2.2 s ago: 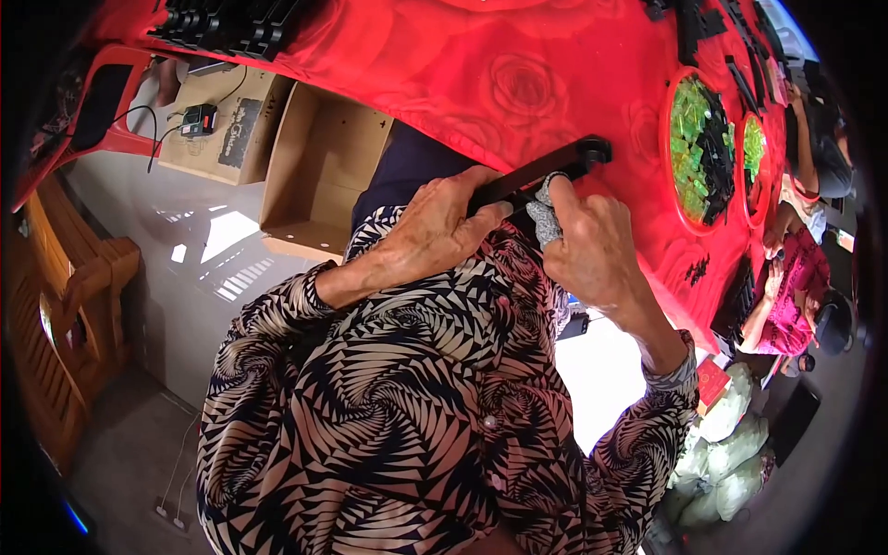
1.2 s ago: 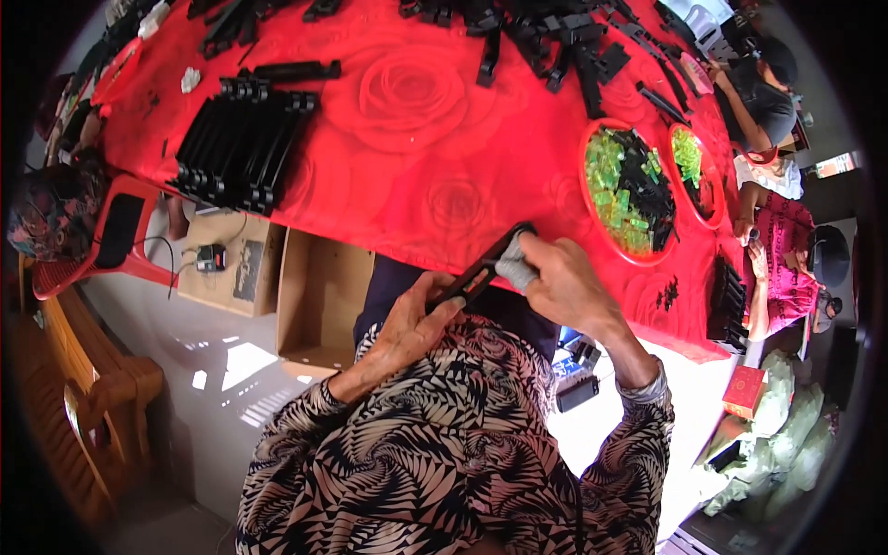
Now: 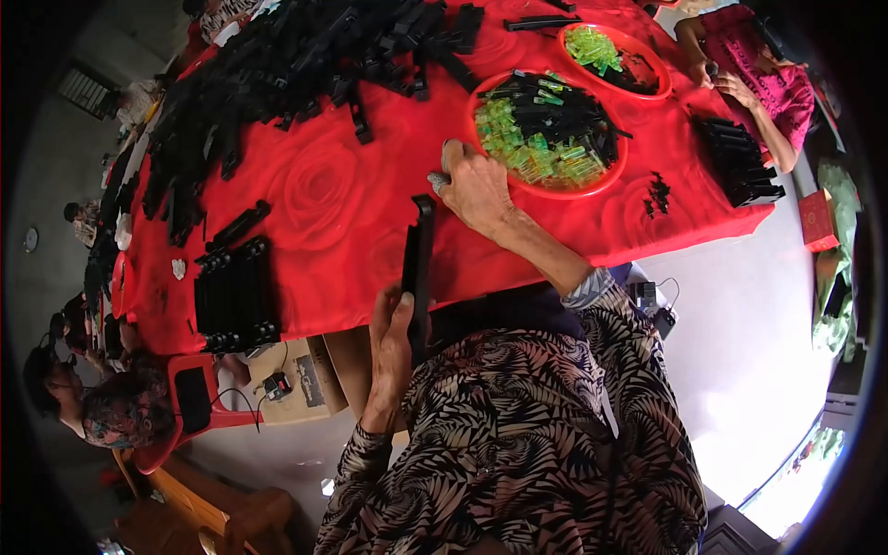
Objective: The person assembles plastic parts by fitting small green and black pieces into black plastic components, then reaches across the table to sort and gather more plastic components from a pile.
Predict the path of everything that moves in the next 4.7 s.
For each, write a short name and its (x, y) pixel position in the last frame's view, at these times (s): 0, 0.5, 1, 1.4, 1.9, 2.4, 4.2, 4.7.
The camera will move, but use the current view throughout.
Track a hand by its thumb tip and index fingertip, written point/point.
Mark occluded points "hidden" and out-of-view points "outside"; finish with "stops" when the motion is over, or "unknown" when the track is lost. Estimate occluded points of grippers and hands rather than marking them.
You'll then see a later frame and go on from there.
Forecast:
long black plastic channel component: (418, 271) (414, 243) (425, 251) (423, 250) (418, 243) stops
thin black plastic strip: hidden hidden hidden hidden (525, 174) (556, 162) (511, 202) (496, 230)
left hand: (408, 295)/(414, 288) (431, 279)/(405, 261) (444, 295)/(411, 269) (439, 294)/(409, 267) (414, 288)/(384, 271) (424, 283)/(403, 264) (499, 215)/(500, 201) (482, 240)/(484, 226)
right hand: (444, 180)/(453, 165) (583, 126)/(590, 105) (577, 156)/(570, 130) (584, 157)/(575, 134) (558, 178)/(545, 138) (581, 166)/(571, 151) (546, 200)/(543, 176) (511, 233)/(504, 201)

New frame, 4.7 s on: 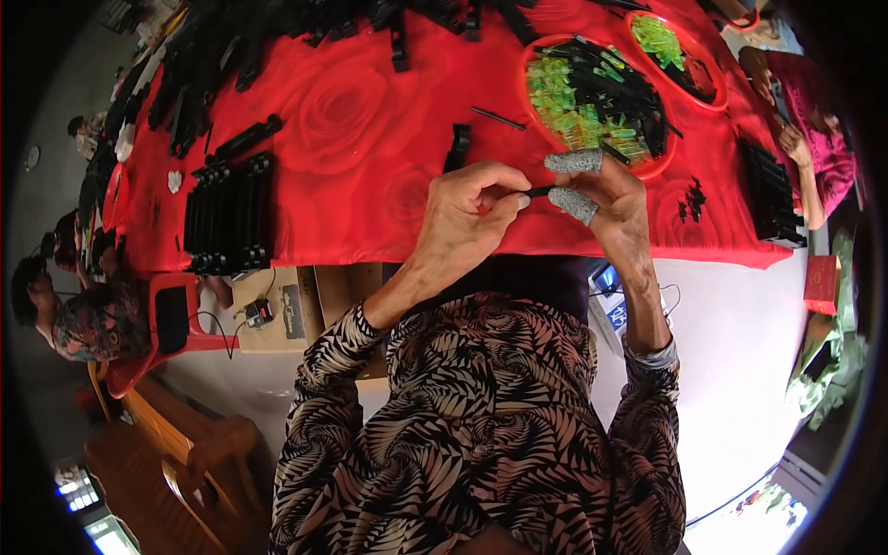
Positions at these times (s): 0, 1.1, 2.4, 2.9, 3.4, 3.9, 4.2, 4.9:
long black plastic channel component: (457, 155) (452, 211) (467, 256) (468, 254) stops
thin black plastic strip: (537, 191) (468, 200) (461, 278) (462, 280) (460, 280) (464, 275) hidden hidden
left hand: (519, 198)/(525, 184) (446, 267)/(433, 249) (450, 302)/(463, 281) (449, 307)/(463, 276) (451, 304)/(462, 276) (455, 283)/(455, 269) stops
right hand: (552, 198)/(553, 162) (487, 178)/(469, 144) (477, 254)/(463, 222) (484, 255)/(466, 226) (483, 261)/(461, 228) (482, 262)/(464, 234) (482, 274)/(462, 240) (479, 271)/(463, 242)

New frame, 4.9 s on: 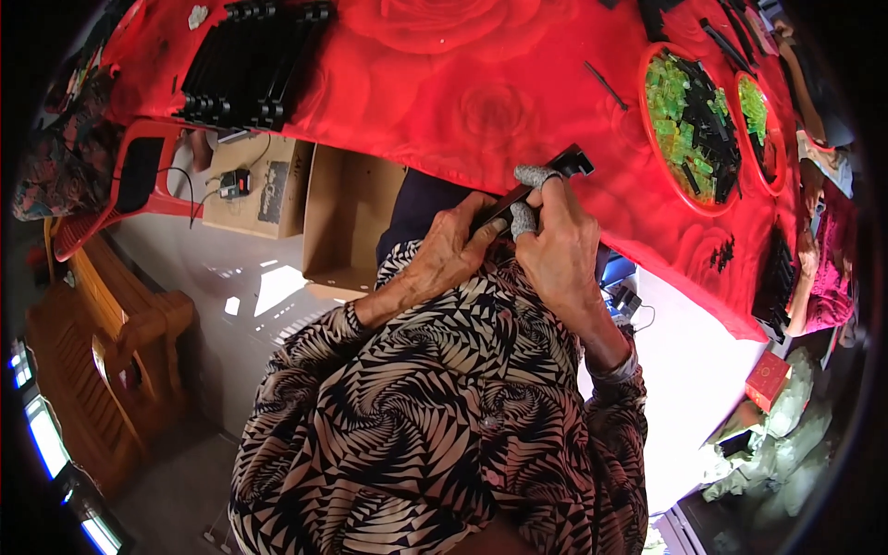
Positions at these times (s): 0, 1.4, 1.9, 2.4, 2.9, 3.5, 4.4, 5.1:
long black plastic channel component: (522, 193) (530, 198) (538, 199) (542, 190) (538, 187) (529, 190) (520, 209) (517, 203)
left hand: (499, 222)/(496, 213) (502, 225)/(502, 215) (505, 220)/(502, 215) (516, 220)/(520, 218) (519, 212)/(522, 217) (515, 204)/(510, 220) (514, 215)/(510, 225) (508, 212)/(504, 219)
right hand: (528, 222)/(529, 186) (533, 229)/(530, 198) (559, 215)/(575, 195) (569, 160)/(583, 138) (563, 155)/(579, 135) (543, 172)/(564, 142) (533, 190)/(558, 161) (533, 182)/(557, 157)

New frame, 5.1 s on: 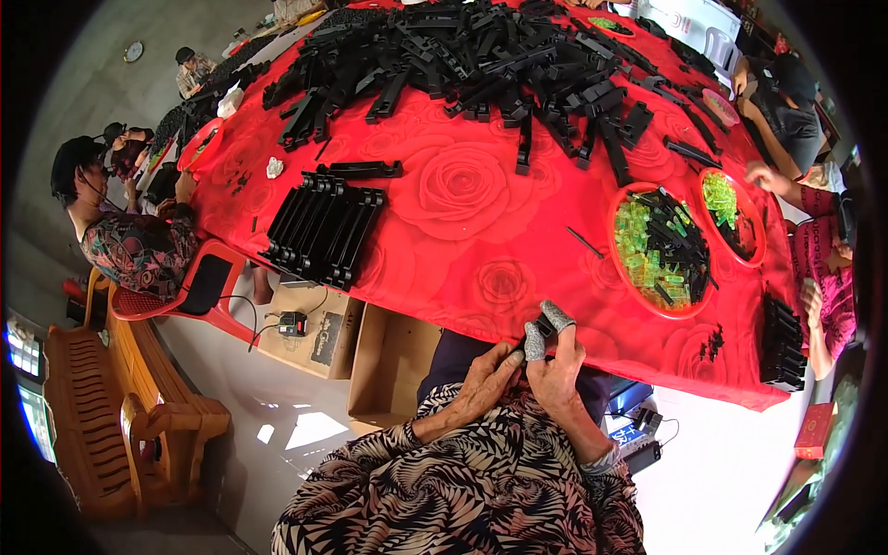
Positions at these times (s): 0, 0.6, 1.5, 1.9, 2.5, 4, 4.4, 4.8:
long black plastic channel component: (523, 347) (526, 346) (514, 277) (518, 275) (546, 293) (495, 331) (494, 328) (484, 324)
left hand: (518, 355)/(516, 361) (514, 360)/(514, 361) (507, 301)/(493, 283) (510, 310)/(491, 268) (523, 347)/(507, 298) (475, 278)/(498, 307) (466, 270)/(491, 297) (447, 253)/(464, 273)
right hand: (531, 329)/(547, 307) (538, 324)/(551, 304) (512, 306)/(511, 292) (519, 297)/(511, 302) (550, 297)/(538, 291) (506, 342)/(507, 338) (507, 344)/(514, 338) (513, 353)/(509, 320)

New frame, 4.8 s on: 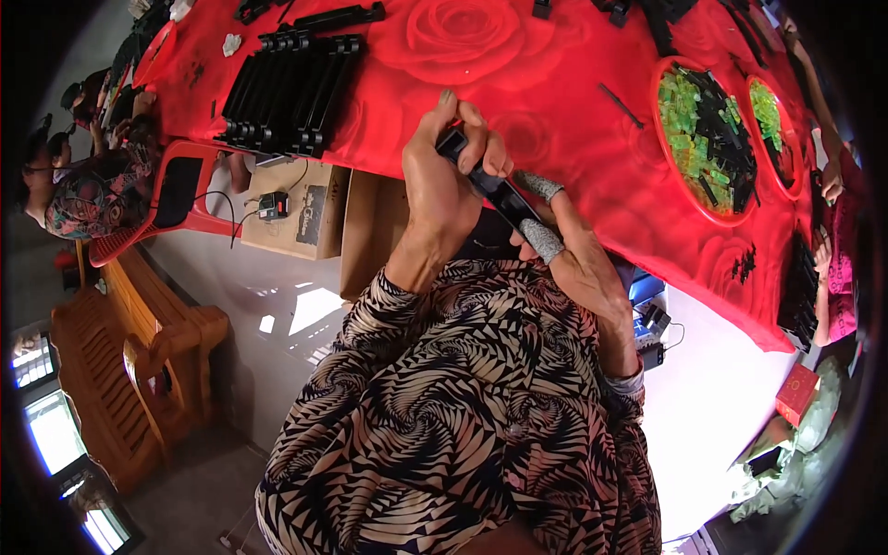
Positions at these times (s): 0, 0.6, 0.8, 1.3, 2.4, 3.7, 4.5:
long black plastic channel component: (497, 190) (501, 205) (510, 216) (526, 218) (551, 147) (603, 203) (513, 135)
left hand: (446, 95)/(470, 120) (455, 121)/(494, 158) (474, 138)/(514, 180) (507, 152)/(532, 183) (509, 195)/(547, 197) (566, 256)/(551, 224) (485, 173)/(527, 182)
right hand: (531, 229)/(527, 187) (520, 220)/(535, 189) (525, 226)/(534, 200) (537, 221)/(537, 181) (607, 153)/(566, 130) (624, 190)/(579, 221) (558, 167)/(554, 142)

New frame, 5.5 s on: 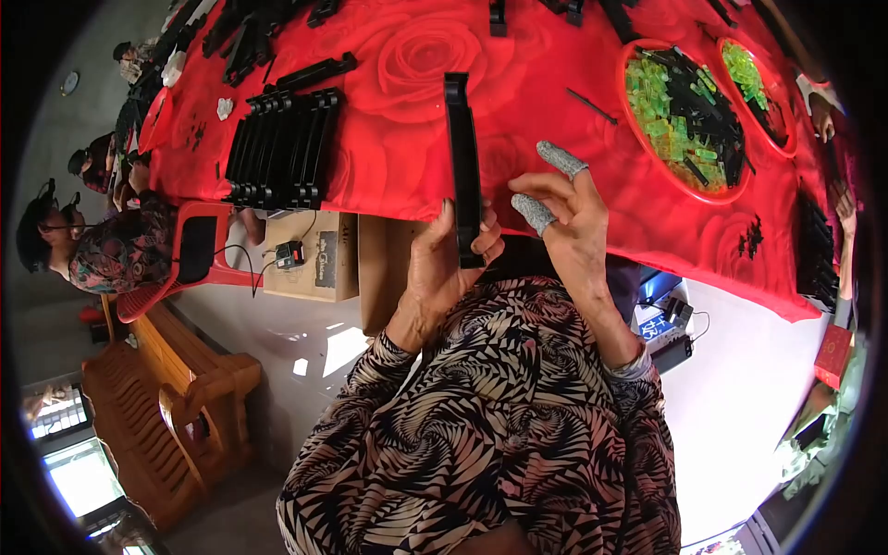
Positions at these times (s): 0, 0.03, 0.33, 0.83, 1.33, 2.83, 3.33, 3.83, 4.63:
long black plastic channel component: (463, 171) (463, 170) (467, 169) (502, 186) (527, 198) (545, 218) (551, 200) (299, 131) (315, 141)
left hand: (440, 197)/(487, 202) (439, 197)/(487, 202) (438, 192)/(483, 198) (490, 218)/(497, 225) (513, 219)/(530, 245) (506, 214)/(545, 261) (525, 246)/(512, 207) (315, 175)/(306, 172) (290, 168)/(281, 170)
right hand: (521, 202)/(544, 156) (520, 203)/(542, 158) (520, 200)/(543, 151) (523, 240)/(532, 155) (522, 225)/(553, 152) (568, 212)/(557, 163) (569, 195)/(569, 160) (576, 184)/(590, 152) (570, 193)/(570, 170)

